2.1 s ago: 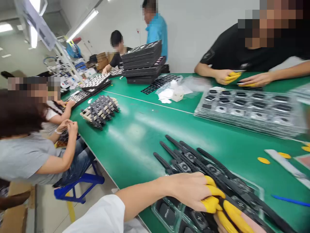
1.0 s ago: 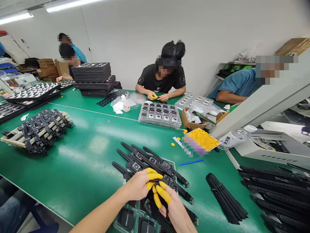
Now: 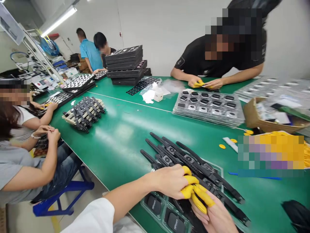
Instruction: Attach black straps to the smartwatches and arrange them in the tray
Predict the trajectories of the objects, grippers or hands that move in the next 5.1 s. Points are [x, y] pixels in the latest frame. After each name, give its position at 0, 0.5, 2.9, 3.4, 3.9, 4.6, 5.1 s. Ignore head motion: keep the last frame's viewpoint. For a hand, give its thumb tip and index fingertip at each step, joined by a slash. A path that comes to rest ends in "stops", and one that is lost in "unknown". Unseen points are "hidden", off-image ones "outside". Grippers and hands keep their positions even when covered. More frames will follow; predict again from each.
black smartwatch: [190, 183] [171, 168] [156, 174] stops
black smartwatch: hidden outside [184, 177] [195, 199] [196, 197] [193, 201] [193, 197]
black perforated strap: hidden [150, 155] [144, 163] stops
black perforated strap: hidden hidden hidden [203, 224] [203, 219] [197, 218] [204, 221]
left hand: [191, 190]/[197, 183] [167, 169]/[175, 166] [192, 181]/[189, 177] [188, 197]/[207, 201] [188, 197]/[206, 199] [188, 204]/[192, 205] [196, 206]/[201, 199]
right hand: [195, 185]/[194, 196] [190, 193]/[186, 187] unknown

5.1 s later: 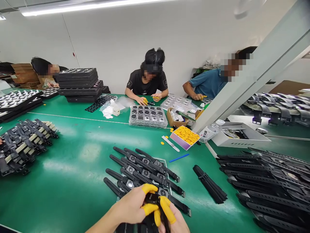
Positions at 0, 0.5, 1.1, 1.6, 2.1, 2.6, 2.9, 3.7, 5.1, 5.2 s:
black smartwatch: [153, 199] [133, 172] [157, 204] [156, 208] [164, 213] [162, 232] outside stops
black smartwatch: outside outside hidden hidden hidden hidden hidden [148, 225] [161, 214] [161, 214]
black perforated strap: [164, 217] [144, 201] [154, 230] outside outside [147, 219] hidden hidden hidden hidden
black buckle strap: hidden hidden [164, 218] [169, 223] [174, 227] outside outside outside stops
black perforated strap: hidden hidden hidden hidden hidden hidden hidden [219, 187] [184, 225] [184, 226]
left hand: [156, 206]/[158, 197] [141, 172]/[139, 170] [154, 206]/[166, 200] [158, 220]/[164, 207] [162, 222]/[168, 201] [146, 217]/[147, 218] [154, 223]/[153, 219] [147, 232]/[146, 230] [158, 215]/[168, 208] [158, 214]/[169, 209]

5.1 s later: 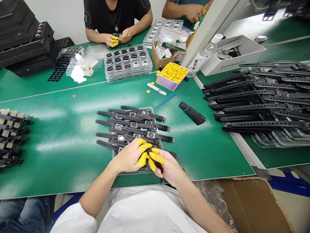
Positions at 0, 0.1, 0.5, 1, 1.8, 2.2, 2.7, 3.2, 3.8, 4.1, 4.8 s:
black smartwatch: [148, 153] [148, 153] [141, 149] [145, 151] [148, 153] [144, 151] [136, 161] [139, 165] stops
black smartwatch: hidden hidden hidden hidden hidden hidden [124, 167] [124, 167] [123, 165] [128, 162] [145, 151]
black perforated strap: [158, 166] [157, 166] [149, 158] hidden hidden [139, 183] [124, 165] [132, 161] [132, 161] [132, 161] hidden
black buckle strap: hidden hidden hidden [153, 157] [156, 160] [156, 157] [150, 165] [155, 170] [155, 170] [155, 170] hidden
black perforated strap: hidden hidden hidden hidden hidden hidden hidden hidden [191, 116] [187, 120] [153, 164]
left hand: [145, 154]/[154, 146] [145, 154]/[154, 147] [143, 151]/[141, 146] [143, 149]/[150, 141] [146, 155]/[154, 146] [142, 157]/[149, 141] [119, 159]/[125, 161] [123, 163]/[124, 164] [119, 165]/[122, 167] unknown
right hand: [149, 153]/[150, 158] [149, 154]/[149, 159] [149, 154]/[147, 161] [150, 153]/[149, 158] [148, 151]/[150, 156] [149, 155]/[146, 154] [157, 170]/[151, 166] [172, 155]/[169, 150] [195, 125]/[197, 123] [195, 128]/[197, 127] [145, 154]/[145, 160]

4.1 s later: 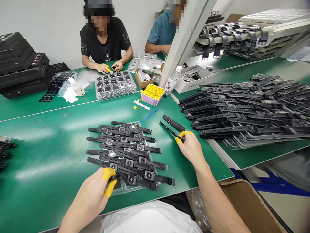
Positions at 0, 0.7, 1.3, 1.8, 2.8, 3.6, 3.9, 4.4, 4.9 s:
clear plastic watch tray: [128, 155] [128, 155] [128, 155] [128, 155] [128, 155] [128, 155] [128, 155] [128, 155] [128, 163]
black smartwatch: [120, 179] [135, 165] [135, 163] [135, 162] [137, 167] [140, 167] [131, 168] [115, 187] [115, 187]
black perforated strap: [170, 131] [143, 177] [144, 175] [142, 178] [138, 183] [125, 174] [121, 171] [103, 185] [96, 183]
black buckle strap: [172, 133] hidden hidden [143, 175] hidden hidden [145, 170] [129, 190] [130, 190]
right hand: [179, 138]/[180, 137] [134, 167]/[135, 175] [136, 162]/[139, 167] [137, 163]/[139, 169] unknown

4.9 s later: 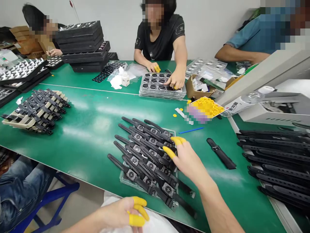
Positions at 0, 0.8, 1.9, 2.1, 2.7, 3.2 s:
clear plastic watch tray: [149, 162] [112, 147] [98, 128] [98, 124] [97, 124] [100, 120]
black smartwatch: [135, 161] [97, 156] hidden hidden hidden hidden
black smartwatch: [131, 175] [88, 158] hidden hidden hidden hidden
black buckle strap: [144, 186] [79, 171] hidden hidden hidden hidden
left hand: [145, 225]/[148, 210] [88, 146]/[88, 143] [81, 145]/[81, 142] [81, 144]/[81, 141] [78, 137]/[77, 137] [76, 125]/[83, 125]
right hand: [165, 147]/[168, 139] [137, 155]/[141, 158] [114, 116]/[116, 112] [114, 115]/[117, 111] [112, 116]/[115, 111] [116, 114]/[120, 110]

